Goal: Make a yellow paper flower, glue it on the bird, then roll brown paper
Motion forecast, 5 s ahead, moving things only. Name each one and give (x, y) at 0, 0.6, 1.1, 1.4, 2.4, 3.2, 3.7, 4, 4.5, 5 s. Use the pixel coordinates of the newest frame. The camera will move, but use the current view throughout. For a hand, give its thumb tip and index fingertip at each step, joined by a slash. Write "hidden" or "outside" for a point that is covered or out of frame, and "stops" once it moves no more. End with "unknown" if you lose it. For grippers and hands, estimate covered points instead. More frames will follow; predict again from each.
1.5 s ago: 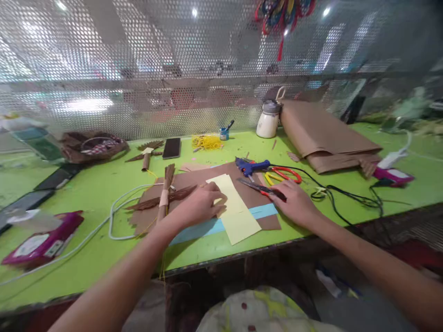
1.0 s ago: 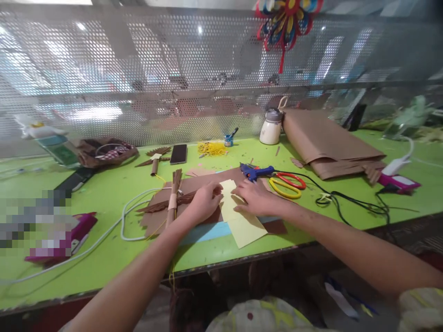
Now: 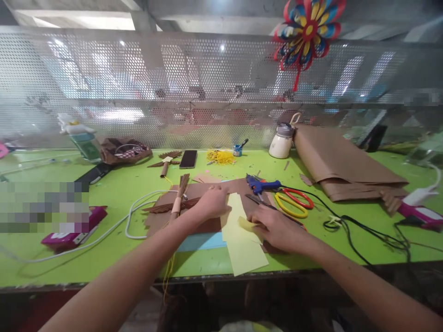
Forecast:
small yellow paper square: (248, 224) (253, 219) (265, 252) (272, 246) (279, 194) (269, 207) (266, 201) (266, 199) (267, 201) (266, 205)
long yellow paper sheet: (242, 240) (241, 214) (254, 258) (263, 257) (255, 253) (247, 225) (254, 234) (242, 217) (251, 233) (244, 228)
flat brown paper sheet: (208, 198) (208, 198) (208, 198) (208, 198) (208, 198) (221, 200) stops
left hand: (230, 208)/(229, 192) (229, 196)/(228, 189) (223, 238)/(225, 211) (230, 267)/(237, 239) (215, 268)/(232, 251) (199, 250)/(213, 234) (216, 240)/(227, 227) (211, 238)/(220, 224) (218, 250)/(230, 234) (214, 231)/(211, 234)
right hand: (258, 226)/(255, 229) (261, 220)/(260, 218) (275, 251)/(279, 250) (280, 244)/(283, 241) (292, 207)/(282, 203) (275, 223)/(273, 225) (275, 212)/(277, 216) (274, 209)/(275, 214) (275, 212)/(276, 215) (275, 216)/(277, 220)

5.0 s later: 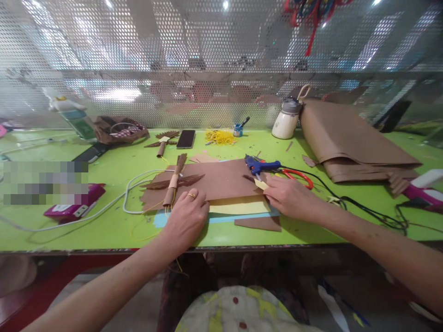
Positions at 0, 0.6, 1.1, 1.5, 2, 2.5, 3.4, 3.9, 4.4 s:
small yellow paper square: (261, 184) (262, 192) (245, 190) (227, 176) (230, 187) (230, 184) (231, 179) stops
long yellow paper sheet: (237, 207) (229, 214) stops
flat brown paper sheet: (214, 181) (203, 175) stops
left hand: (206, 209)/(203, 212) (209, 218)/(209, 213) (227, 180)/(226, 184) (226, 170)/(229, 171) (231, 182)/(233, 182) (230, 172)/(239, 189) (238, 181)/(236, 188) (239, 187)/(239, 191) (239, 188)/(239, 195)
right hand: (269, 195)/(270, 199) (270, 206)/(269, 210) (254, 197)/(248, 201) (228, 176)/(229, 156) (240, 188)/(232, 184) (234, 184)/(238, 188) (234, 181)/(235, 184) (233, 182)/(241, 187) (232, 182)/(239, 188)

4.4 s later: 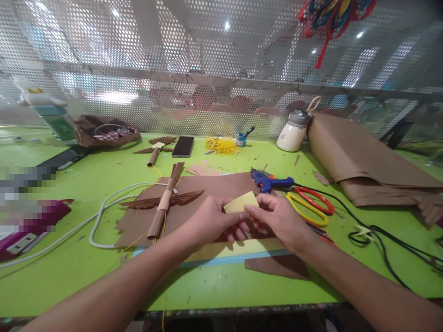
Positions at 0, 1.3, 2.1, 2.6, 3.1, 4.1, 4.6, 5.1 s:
left hand: (255, 216)/(252, 223) (249, 218)/(237, 228) (253, 223)/(252, 223) (251, 220)/(252, 225) (249, 215)/(251, 221) (256, 219)/(253, 218) (249, 206)/(249, 216) (255, 216)/(249, 215)
right hand: (245, 208)/(252, 215) (266, 198)/(257, 178) (257, 213)/(256, 217) (255, 207)/(255, 213) (253, 207)/(254, 209) stops

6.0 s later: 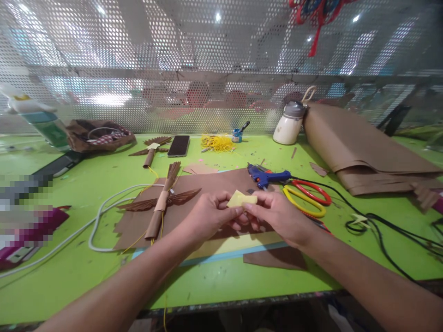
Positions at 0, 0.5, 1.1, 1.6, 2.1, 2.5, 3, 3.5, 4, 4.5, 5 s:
small yellow paper square: (242, 199) (243, 195) (246, 196) (245, 198) (243, 200) (245, 209) (246, 206) (245, 204) (243, 205) (246, 199) (245, 197)
left hand: (248, 210)/(243, 208) (247, 205)/(246, 211) (248, 205)/(246, 215) (253, 209)/(248, 213) (244, 209)/(243, 214) (253, 221)/(251, 227) (256, 218)/(253, 225) (258, 216)/(253, 221) (258, 215)/(253, 222) (254, 210)/(247, 219) (253, 209)/(245, 219)
right hand: (242, 207)/(249, 213) (246, 201)/(257, 211) (246, 200)/(255, 211) (245, 201)/(256, 212) (259, 198)/(249, 186) (254, 217)/(254, 216) (251, 205)/(254, 204) (250, 205)/(253, 202) (250, 200)/(246, 196) (248, 198)/(255, 208) (254, 189)/(248, 207)

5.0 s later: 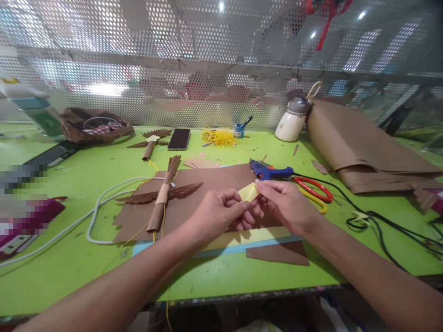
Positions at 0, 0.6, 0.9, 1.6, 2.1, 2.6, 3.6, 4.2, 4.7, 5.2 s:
small yellow paper square: (249, 192) (251, 189) (250, 190) (254, 201) (253, 203) (252, 207) (248, 204) (251, 201) (248, 196) (249, 196)
left hand: (258, 204)/(249, 214) (254, 205)/(250, 211) (260, 200)/(252, 209) (256, 206)/(247, 214) (250, 203)/(247, 207) (250, 200)/(252, 211) (246, 198)/(239, 211) (253, 204)/(241, 217) (245, 195)/(236, 212) (244, 195)/(237, 214)
right hand: (259, 184)/(252, 201) (257, 188)/(257, 196) (256, 190)/(256, 198) (257, 205)/(253, 204) (259, 204)/(257, 203) (257, 207)/(256, 207) (248, 198)/(250, 206) (254, 188)/(251, 201) (253, 191)/(250, 206) (255, 192)/(250, 211)

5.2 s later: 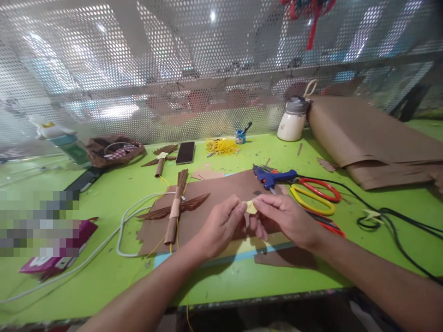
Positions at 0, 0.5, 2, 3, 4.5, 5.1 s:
left hand: (246, 206)/(242, 223) (248, 208)/(239, 226) (249, 210)/(247, 228) (253, 215)/(249, 228) (250, 207)/(257, 226) (247, 204)/(247, 222)
right hand: (255, 203)/(252, 220) (255, 207)/(252, 222) (254, 209)/(255, 217) (256, 205)/(258, 214) (254, 210)/(256, 215) (254, 213)/(254, 205)

